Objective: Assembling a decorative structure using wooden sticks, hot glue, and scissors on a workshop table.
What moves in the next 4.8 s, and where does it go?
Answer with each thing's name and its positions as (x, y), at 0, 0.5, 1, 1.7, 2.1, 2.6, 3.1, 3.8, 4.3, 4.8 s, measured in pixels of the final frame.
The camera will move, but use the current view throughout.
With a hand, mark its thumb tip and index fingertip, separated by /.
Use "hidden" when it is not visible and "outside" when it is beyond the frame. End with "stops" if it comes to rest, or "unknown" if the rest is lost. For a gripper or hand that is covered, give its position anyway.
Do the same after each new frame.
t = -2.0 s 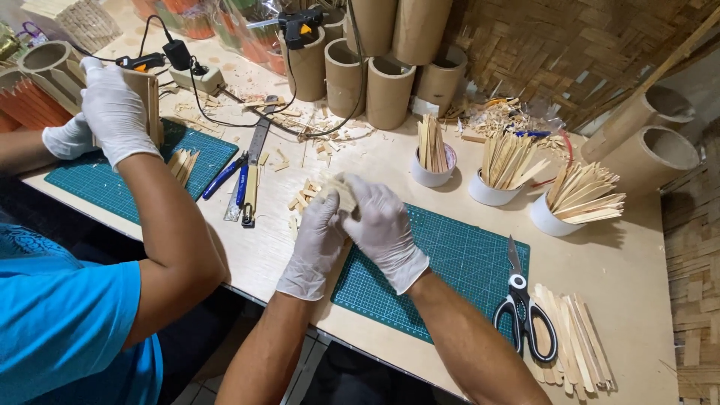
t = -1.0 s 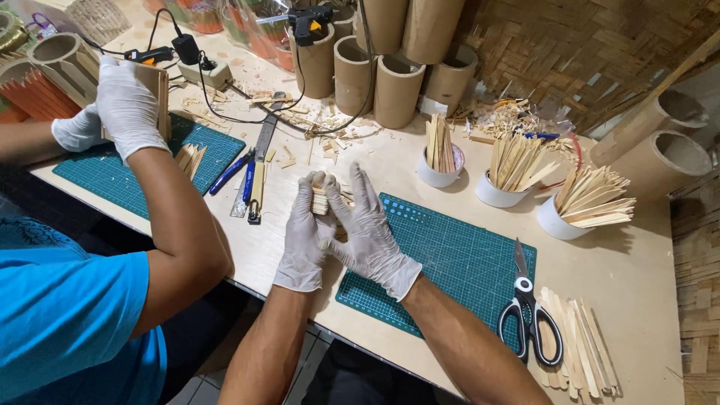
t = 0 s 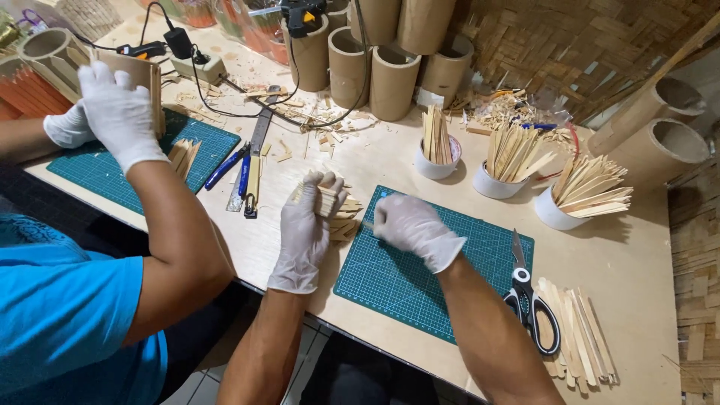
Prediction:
bundle of short cut wooden sticks: (323, 199) (335, 235) (320, 233) (312, 229) (306, 237) (288, 245) (278, 239) (287, 235) (313, 224) (311, 221)
left hand: (311, 173)/(321, 173) (343, 225)/(343, 225) (310, 206)/(320, 209) (307, 224)/(309, 204) (300, 232)/(300, 207) (285, 228)/(291, 222) (275, 223)/(278, 216) (295, 216)/(295, 206) (321, 205)/(329, 198) (317, 209)/(320, 195)
right hand: (377, 224)/(378, 228) (348, 230)/(342, 224) (329, 246)/(320, 218) (314, 247)/(316, 219) (313, 254)/(311, 230) (315, 258)/(302, 231) (335, 236)/(332, 219) (335, 210)/(337, 206) (351, 197)/(350, 178) (326, 214)/(326, 205)

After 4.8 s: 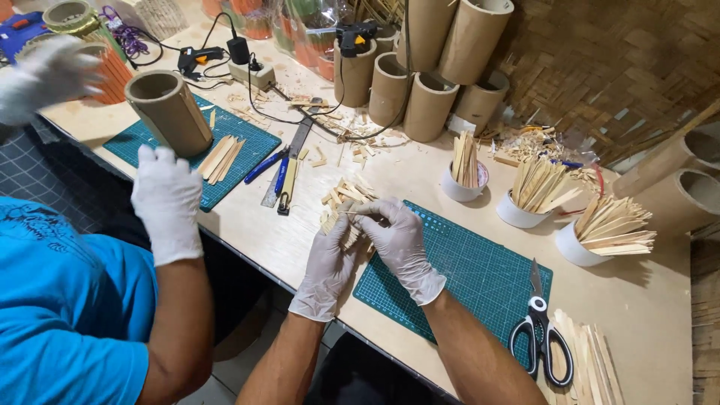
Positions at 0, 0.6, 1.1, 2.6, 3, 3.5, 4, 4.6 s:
bundle of short cut wooden sticks: (340, 223) (338, 222) (336, 223) (325, 226) (345, 226) (335, 226) (340, 230) (342, 232)
left hand: (347, 212)/(350, 200) (344, 211)/(347, 194) (339, 210)/(345, 202) (326, 209)/(329, 199) (357, 213)/(365, 204) (341, 213)/(345, 199) (343, 221)/(346, 199) (348, 229)/(351, 209)
right hand: (355, 217)/(356, 209) (354, 234)/(350, 218) (364, 227)/(361, 215) (376, 217)/(372, 216) (362, 222)/(357, 213) (359, 236)/(351, 221) (353, 234)/(348, 223) (364, 241)/(362, 227)

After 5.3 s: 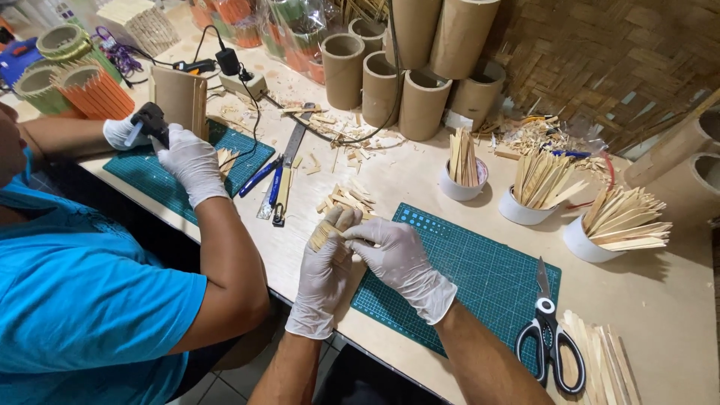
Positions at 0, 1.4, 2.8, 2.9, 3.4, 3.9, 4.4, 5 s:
bundle of short cut wooden sticks: (328, 236) (325, 237) (347, 237) (338, 236) (334, 236) (339, 240) (337, 236) (336, 234)
left hand: (337, 231)/(340, 209) (324, 222)/(331, 212) (370, 235)/(369, 229) (360, 229)/(360, 229) (355, 230)/(355, 224) (365, 230)/(365, 229) (368, 224)/(366, 214) (356, 218)/(363, 220)
right hand: (348, 241)/(338, 233) (368, 228)/(365, 223) (360, 224)/(361, 196) (353, 227)/(358, 196) (354, 227)/(353, 219) (355, 228)/(356, 214) (355, 236)/(355, 223) (351, 239)/(348, 229)

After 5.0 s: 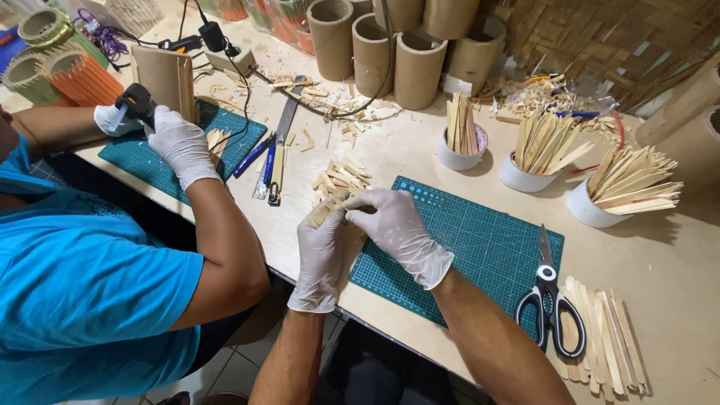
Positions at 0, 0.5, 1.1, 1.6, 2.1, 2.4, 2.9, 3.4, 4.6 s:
left hand: (346, 193)/(354, 194) (330, 195)/(338, 187) (315, 203)/(328, 193) (323, 207)/(333, 190) (321, 205)/(331, 190) (327, 205)/(333, 188) (334, 203)/(334, 183) (324, 198)/(329, 183) (321, 206)/(324, 182)
right hand: (346, 214)/(342, 205) (340, 213)/(335, 205) (325, 241)/(331, 204) (336, 233)/(335, 203) (331, 240)/(330, 199) (343, 232)/(336, 201) (344, 225)/(337, 202) (333, 222)/(328, 208) (333, 225)/(332, 201)

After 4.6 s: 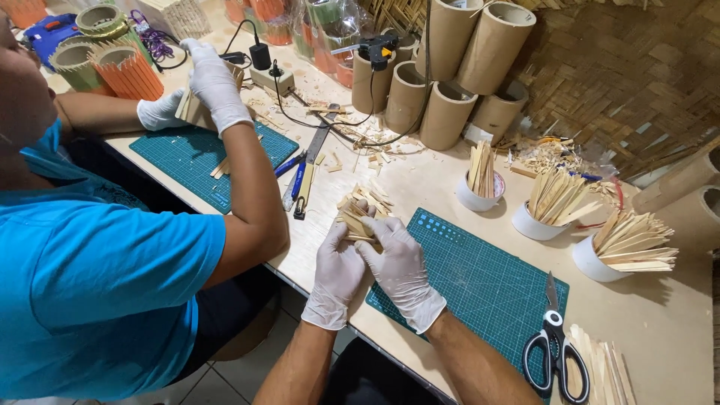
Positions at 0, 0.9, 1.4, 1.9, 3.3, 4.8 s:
left hand: (349, 224)/(354, 202) (343, 219)/(358, 200) (349, 224)/(355, 202) (338, 218)/(355, 202) (358, 222)/(357, 206) (379, 221)/(374, 214)
right hand: (358, 244)/(361, 221) (361, 246)/(364, 224) (359, 248)/(362, 233) (362, 252)/(359, 243) (379, 233)/(371, 221) (376, 228)/(377, 216)

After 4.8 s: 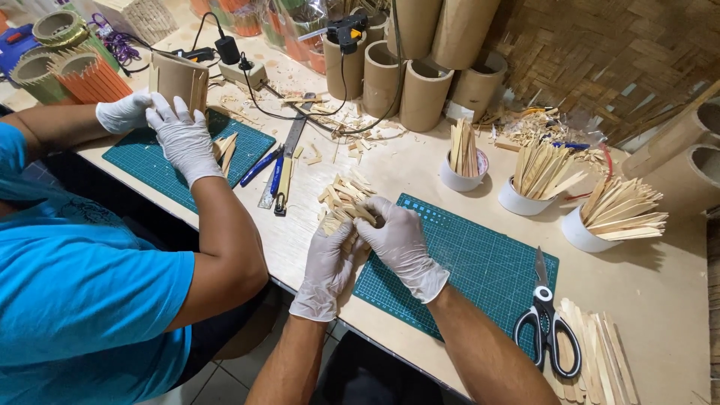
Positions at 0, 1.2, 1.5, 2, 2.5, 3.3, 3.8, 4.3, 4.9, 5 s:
left hand: (356, 214)/(351, 207) (340, 215)/(344, 204) (345, 218)/(344, 205) (354, 217)/(347, 198) (361, 220)/(358, 200) (361, 219)/(364, 200) (363, 219)/(363, 199) (362, 219)/(359, 205) stops
right hand: (357, 221)/(357, 208) (364, 215)/(375, 194) (362, 220)/(370, 199) (358, 224)/(364, 205) (355, 226)/(362, 207) (360, 229)/(362, 212) (362, 228)/(362, 210) (366, 223)/(369, 207) (367, 225)/(363, 208) (366, 226)/(361, 210)

